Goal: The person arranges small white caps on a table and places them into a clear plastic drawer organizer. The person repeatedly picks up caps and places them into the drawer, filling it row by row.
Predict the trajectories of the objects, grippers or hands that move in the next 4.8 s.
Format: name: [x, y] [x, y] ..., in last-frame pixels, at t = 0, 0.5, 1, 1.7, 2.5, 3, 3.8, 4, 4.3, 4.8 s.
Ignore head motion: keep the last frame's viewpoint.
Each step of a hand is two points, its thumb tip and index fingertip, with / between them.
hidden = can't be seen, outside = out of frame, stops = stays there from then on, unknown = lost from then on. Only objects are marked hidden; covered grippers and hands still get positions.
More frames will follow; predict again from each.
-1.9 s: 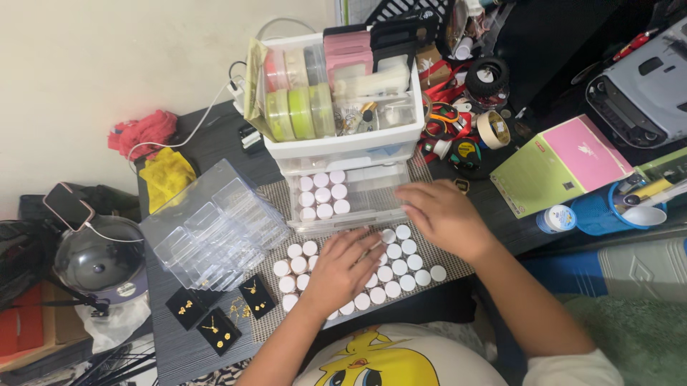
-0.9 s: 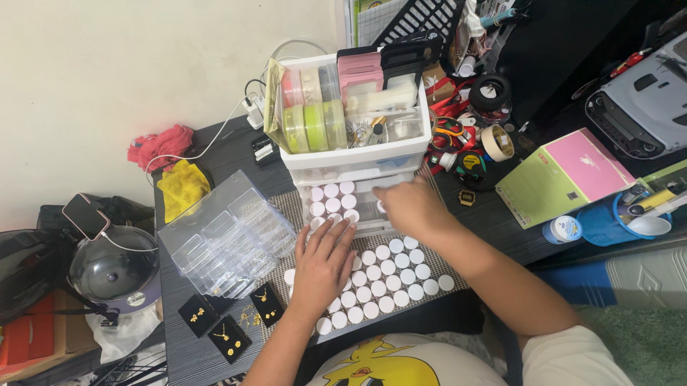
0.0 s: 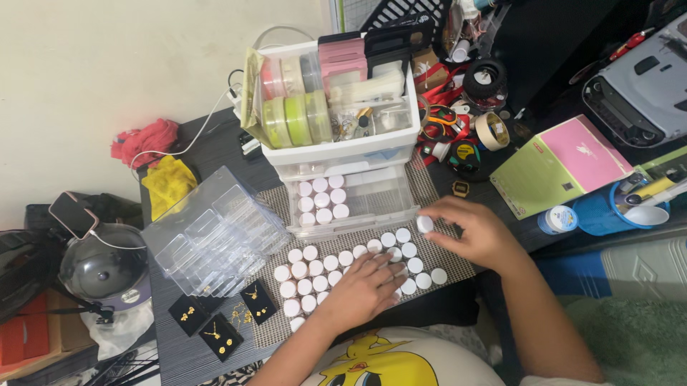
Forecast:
small white-capped jar: [425, 224] [428, 254] [429, 260] stops
small white-capped jar: hidden hidden hidden hidden [362, 195] [422, 215] [431, 243] [426, 243] stops
left hand: [394, 302]/[402, 277] [415, 328]/[431, 297] [415, 325]/[430, 296] [362, 261]/[355, 228] [362, 260]/[360, 236] [391, 291]/[397, 265] [399, 304]/[408, 272] [398, 305]/[408, 273] [400, 306]/[409, 272] [368, 265]/[363, 238]
right hand: [428, 237]/[420, 213] [433, 263]/[423, 247] [434, 262]/[422, 249] [360, 201]/[361, 177] [368, 204]/[359, 192] [422, 230]/[414, 203] [430, 250]/[425, 231] [427, 250]/[422, 231] [426, 243]/[421, 224] [371, 197]/[367, 179]

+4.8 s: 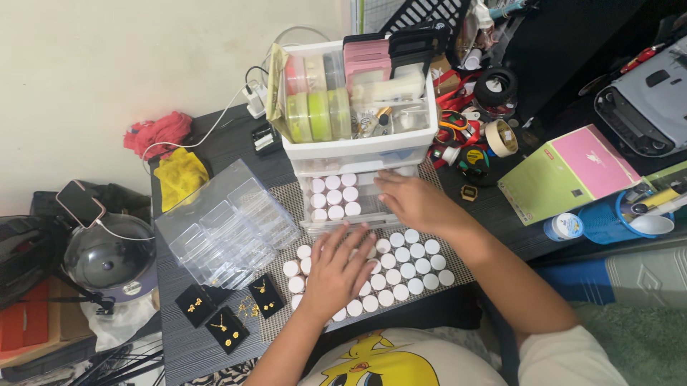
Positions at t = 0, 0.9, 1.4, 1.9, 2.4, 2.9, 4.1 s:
small white-capped jar: hidden [379, 193] [450, 214] [437, 228] [425, 233] hidden [429, 236]
small white-capped jar: [352, 209] [352, 209] [352, 209] [352, 209] [352, 209] [352, 209] [428, 210]
left hand: [374, 264]/[372, 237] [370, 265]/[368, 236] [392, 295]/[397, 268] [391, 300]/[395, 268] [391, 301]/[395, 270] [356, 259]/[357, 242] [366, 271]/[372, 255]
right hand: [380, 197]/[377, 180] [384, 196]/[371, 191] [451, 227]/[444, 202] [436, 234]/[433, 220] [429, 235]/[422, 222] [392, 211]/[386, 201] [435, 224]/[430, 198]

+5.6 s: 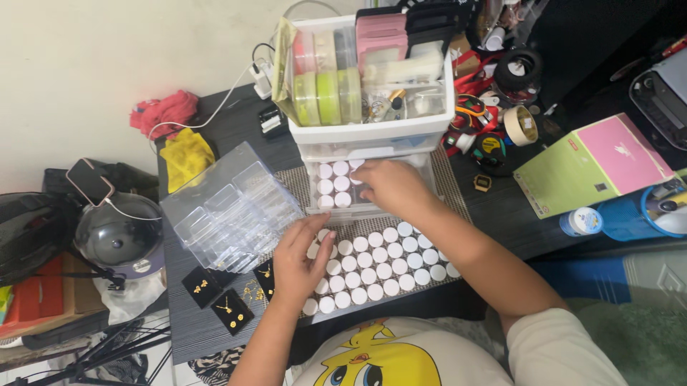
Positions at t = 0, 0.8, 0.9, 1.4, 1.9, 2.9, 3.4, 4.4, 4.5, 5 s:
small white-capped jar: [356, 179] [368, 179] [369, 179] [377, 179] [476, 226] [461, 239] [459, 247] stops
small white-capped jar: [342, 199] [342, 199] [342, 199] [342, 198] [378, 208] [409, 259] [421, 254] [451, 231] stops
left hand: [333, 232]/[328, 215] [340, 189]/[345, 188] [337, 190]/[343, 189] [339, 199]/[342, 192] [373, 218]/[379, 197] [408, 274]/[413, 251] [422, 268]/[429, 247] [342, 196]/[346, 185] [340, 194]/[343, 187] [336, 191]/[340, 190]
right hand: [363, 196]/[351, 178] [361, 179]/[361, 178] [365, 181]/[362, 182] [381, 190]/[374, 175] [472, 235]/[469, 218] [463, 243]/[458, 229] [459, 251]/[453, 237] [449, 232]/[450, 222] stops

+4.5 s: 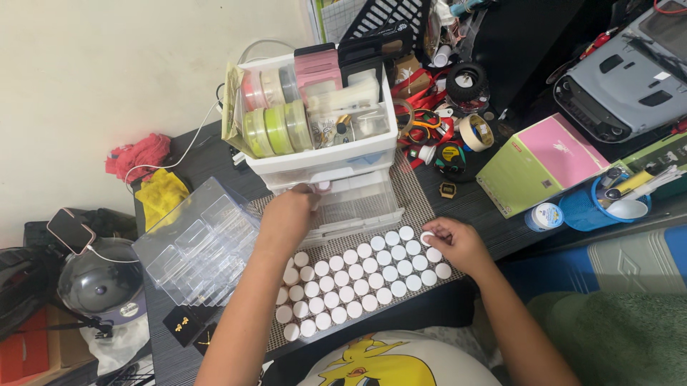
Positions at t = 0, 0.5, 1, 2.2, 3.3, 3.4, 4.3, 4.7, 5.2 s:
small white-capped jar: hidden hidden [319, 208] [429, 225] [420, 225] stops
small white-capped jar: hidden hidden hidden hidden hidden hidden [308, 220] [325, 214] [392, 250]
left hand: [313, 213]/[315, 205] [310, 210]/[314, 209] [315, 218]/[320, 206] [333, 229]/[328, 215] [295, 222]/[302, 220] [298, 225]/[304, 219] [302, 225]/[304, 226] [323, 224]/[329, 205] [377, 268]/[383, 238]
right hand: [425, 239]/[426, 229] [425, 242]/[426, 229] [424, 247]/[426, 228] [431, 227]/[427, 213] [419, 228]/[415, 214] [418, 229]/[416, 214] [417, 230]/[417, 212] [431, 223]/[430, 210] [397, 255]/[393, 234]

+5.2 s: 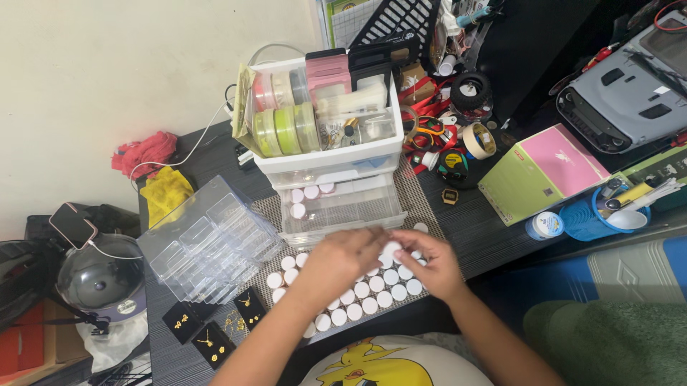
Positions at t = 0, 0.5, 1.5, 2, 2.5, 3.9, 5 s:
small white-capped jar: [392, 250] [424, 213] [414, 216] stops
small white-capped jar: [298, 210] hidden hidden hidden [422, 201] [407, 201] [408, 201]
small white-capped jar: [326, 187] [326, 187] [326, 187] [326, 187] [326, 187] [326, 189] [408, 239]
left hand: [377, 267]/[384, 237] [301, 213]/[301, 208] [307, 216]/[309, 199] [381, 267]/[397, 246] [305, 209]/[307, 195] [322, 204]/[328, 202] [382, 252]/[377, 227]
right hand: [397, 255]/[393, 234] [426, 215]/[427, 202] [418, 215]/[417, 202] [399, 255]/[396, 234] [427, 202]/[427, 191] [410, 206]/[410, 187] [411, 245]/[408, 226]

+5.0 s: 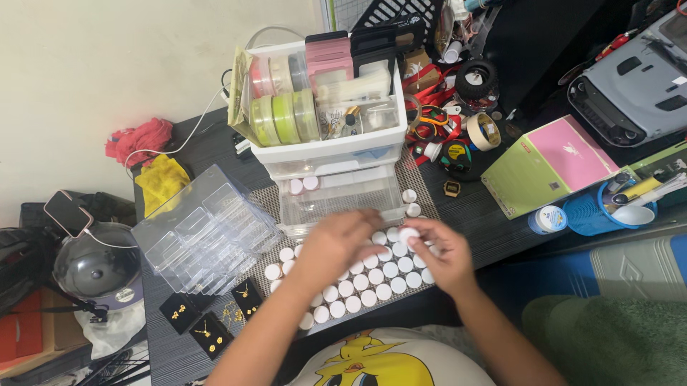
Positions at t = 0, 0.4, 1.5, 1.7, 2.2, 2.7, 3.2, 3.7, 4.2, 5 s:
small white-capped jar: [409, 236] [453, 254] [458, 264] [458, 264] [458, 264] [458, 264] [458, 264] [458, 264] [458, 264] hidden
small white-capped jar: [310, 182] hidden hidden [368, 227] [430, 233] [451, 244] [448, 249] [450, 250] [449, 250] hidden
small white-capped jar: [295, 187] [295, 187] [295, 187] [295, 187] [295, 187] hidden hidden hidden hidden [420, 261]
left hand: [383, 250]/[378, 224] [317, 203]/[317, 180] [324, 205]/[331, 194] [367, 242]/[373, 230] [358, 226]/[354, 213] [296, 202]/[299, 186] [297, 200]/[301, 196] [295, 203]/[299, 206] [300, 203]/[305, 200] [398, 270]/[412, 246]
right hand: [411, 242]/[409, 223] [454, 254]/[452, 243] [451, 253]/[452, 238] [427, 254]/[424, 229] [435, 235]/[431, 220] [454, 243]/[451, 233] [452, 248]/[447, 238] [444, 253]/[446, 240] [443, 255]/[443, 237] [420, 256]/[415, 238]

